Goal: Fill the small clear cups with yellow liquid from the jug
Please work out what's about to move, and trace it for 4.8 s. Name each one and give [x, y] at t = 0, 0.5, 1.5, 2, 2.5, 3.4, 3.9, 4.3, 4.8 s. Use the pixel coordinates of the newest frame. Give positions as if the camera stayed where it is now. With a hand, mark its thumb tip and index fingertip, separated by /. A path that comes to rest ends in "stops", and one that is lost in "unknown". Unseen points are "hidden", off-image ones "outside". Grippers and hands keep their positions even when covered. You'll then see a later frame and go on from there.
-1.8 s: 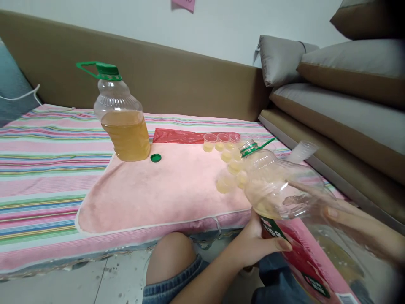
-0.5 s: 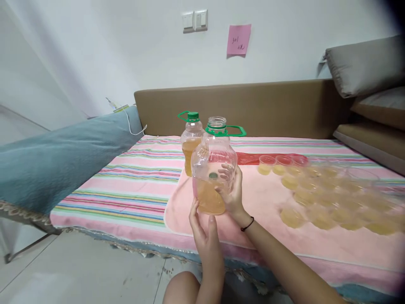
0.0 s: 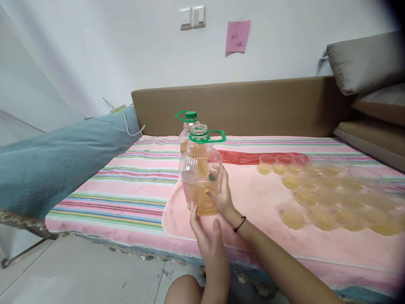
small clear plastic cup: [293, 217] [291, 209] [287, 197] [274, 170] stops
left hand: [211, 217]/[195, 204] [244, 225]/[233, 207] [297, 204]/[281, 188] [283, 176]/[272, 168] [284, 175]/[270, 166] [290, 217]/[286, 212] [286, 210]/[277, 205] [290, 207]/[279, 201] [284, 207]/[276, 202]
right hand: [205, 190]/[218, 163] [289, 182]/[296, 149] [331, 236]/[319, 230] [325, 233]/[314, 227] [319, 237]/[309, 231] outside outside outside outside

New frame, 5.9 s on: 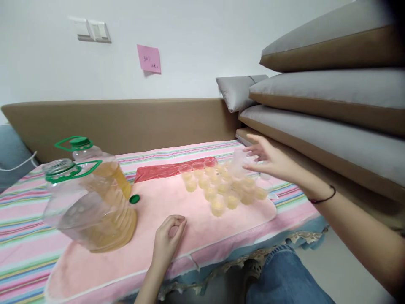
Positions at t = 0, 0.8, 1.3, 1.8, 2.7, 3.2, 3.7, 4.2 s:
open plastic jug with green handle: [92, 211] [92, 211] [92, 211] [101, 215] [180, 238] [244, 267] [262, 271] [264, 279]
small clear plastic cup: [240, 162] [195, 219] [193, 221] stops
left hand: [184, 221]/[183, 230] [161, 229]/[165, 221] [123, 242]/[121, 232] [62, 255]/[57, 248] [144, 264]/[154, 225] outside/[228, 250] outside/[248, 255] outside/[251, 260]
right hand: [243, 166]/[246, 136] [193, 230]/[190, 202] [169, 227]/[168, 194] [91, 246]/[125, 190] [179, 242]/[187, 198] [263, 260]/[246, 222] [279, 257]/[259, 226] [270, 257]/[255, 233]

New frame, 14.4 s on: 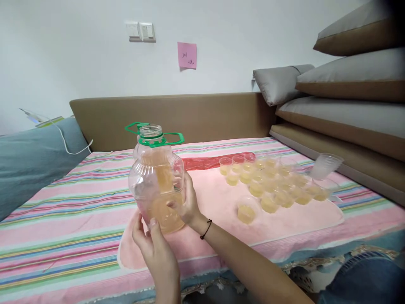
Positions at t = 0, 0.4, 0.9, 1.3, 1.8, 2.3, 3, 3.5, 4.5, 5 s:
open plastic jug with green handle: [158, 183] [151, 192] [154, 190] stops
small clear plastic cup: [247, 211] [247, 211] [247, 211] [248, 209] [240, 196] [239, 189] stops
small clear plastic cup: hidden hidden hidden hidden hidden hidden hidden hidden [328, 159] [314, 147]
left hand: [153, 218]/[139, 212] [158, 216]/[136, 218] [234, 219]/[227, 207] [253, 218]/[241, 203] [248, 202]/[238, 193] [247, 195]/[239, 188] [249, 198]/[236, 185] [236, 200]/[234, 205] [233, 194]/[236, 201] [221, 195]/[227, 202]
right hand: [166, 205]/[181, 169] [156, 217]/[176, 175] [290, 210]/[279, 213] [261, 233]/[255, 228] [269, 235]/[261, 233] [268, 237]/[260, 236] [269, 235]/[262, 236] [335, 187]/[323, 188] [325, 155]/[337, 139] [323, 154]/[315, 119]

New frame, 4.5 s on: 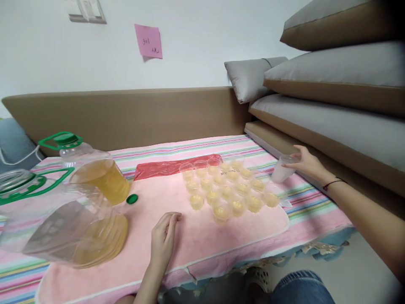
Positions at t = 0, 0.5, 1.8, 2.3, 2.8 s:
open plastic jug with green handle: [66, 224] [66, 224] [66, 224] [83, 230] [173, 247]
small clear plastic cup: [285, 166] [248, 170] [192, 237] [192, 237] hidden
left hand: [175, 217]/[181, 221] [159, 220]/[170, 224] [35, 288]/[7, 285] [28, 291]/[31, 269] [135, 273]/[155, 235]
right hand: [281, 163]/[294, 146] [252, 180]/[250, 138] [96, 264]/[120, 205] [80, 260]/[118, 202] [176, 261]/[187, 209]

